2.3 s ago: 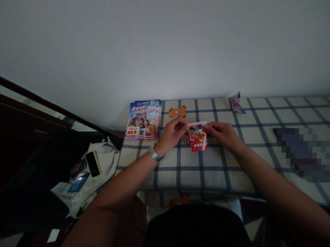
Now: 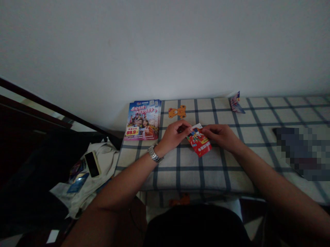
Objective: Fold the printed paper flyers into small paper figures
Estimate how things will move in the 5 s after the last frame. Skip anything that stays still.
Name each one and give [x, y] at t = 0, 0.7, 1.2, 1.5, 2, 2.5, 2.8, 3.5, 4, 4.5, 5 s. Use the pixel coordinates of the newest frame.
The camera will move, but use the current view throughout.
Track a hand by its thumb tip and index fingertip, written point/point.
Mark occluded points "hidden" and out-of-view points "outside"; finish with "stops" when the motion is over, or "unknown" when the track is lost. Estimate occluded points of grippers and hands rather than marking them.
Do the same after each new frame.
red folded paper flyer: [199, 141] [199, 147] [199, 148] [199, 148] [199, 147] [199, 145] [198, 142] [195, 139] [195, 137] [195, 134] [194, 134]
left hand: [194, 130]/[191, 131] [197, 134]/[195, 135] [196, 132]/[194, 136] [198, 134]/[195, 137] [197, 132]/[195, 135] [196, 131]/[194, 134] [195, 129]/[192, 133] [191, 126]/[189, 129] [191, 126]/[188, 130] [189, 124]/[187, 128] [186, 126]/[187, 120]
right hand: [201, 131]/[200, 137] [199, 138]/[199, 143] [198, 137]/[198, 143] [198, 138]/[199, 143] [199, 136]/[200, 143] [200, 135]/[201, 142] [201, 135]/[200, 141] [203, 135]/[202, 140] [204, 131]/[202, 136] [205, 127]/[205, 133] [204, 128]/[203, 131]

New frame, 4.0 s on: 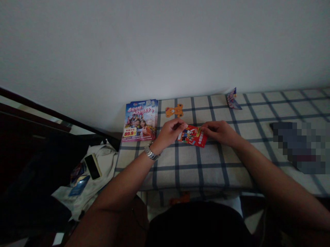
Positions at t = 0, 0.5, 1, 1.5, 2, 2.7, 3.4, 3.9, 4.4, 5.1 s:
left hand: [188, 125]/[186, 129] [186, 123]/[184, 127] [184, 125]/[185, 119] [191, 135]/[194, 129] [190, 138]/[193, 126] [192, 140]/[196, 126] stops
right hand: [201, 129]/[200, 134] [202, 125]/[202, 131] [201, 127]/[201, 129] [201, 127]/[200, 128] [199, 133]/[195, 131] [199, 126]/[199, 127] [199, 126]/[199, 126] [199, 135]/[197, 129] [199, 141]/[197, 128] [200, 125]/[201, 126]

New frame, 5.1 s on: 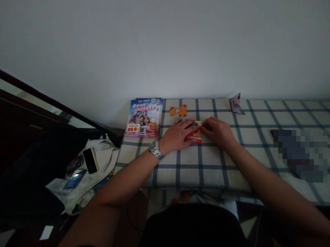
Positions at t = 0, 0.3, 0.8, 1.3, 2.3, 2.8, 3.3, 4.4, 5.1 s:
left hand: [194, 140]/[200, 128] [194, 140]/[199, 129] [194, 140]/[199, 129] [195, 140]/[199, 129] [195, 140]/[197, 122] [195, 140]/[197, 122] [195, 140]/[197, 122] [194, 141]/[198, 131] [194, 138]/[198, 132]
right hand: [202, 127]/[203, 128] [202, 124]/[203, 125] [203, 120]/[202, 122] [203, 118]/[203, 120] [200, 126]/[197, 123] [201, 135]/[198, 123] [200, 144]/[198, 123] [201, 144]/[198, 122] [203, 135]/[199, 129]

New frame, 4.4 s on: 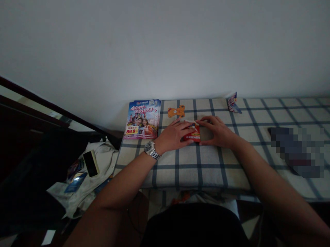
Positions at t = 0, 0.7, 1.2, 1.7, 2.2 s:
red folded paper flyer: [189, 132] [189, 129] [191, 128] stops
left hand: [192, 141]/[196, 131] [193, 138]/[197, 132] [192, 134]/[193, 130] [186, 123]/[186, 123] [183, 123]/[184, 117]
right hand: [200, 144]/[196, 122] [201, 135]/[197, 129] [203, 130]/[200, 129] [202, 128]/[200, 124] [202, 127]/[200, 123]

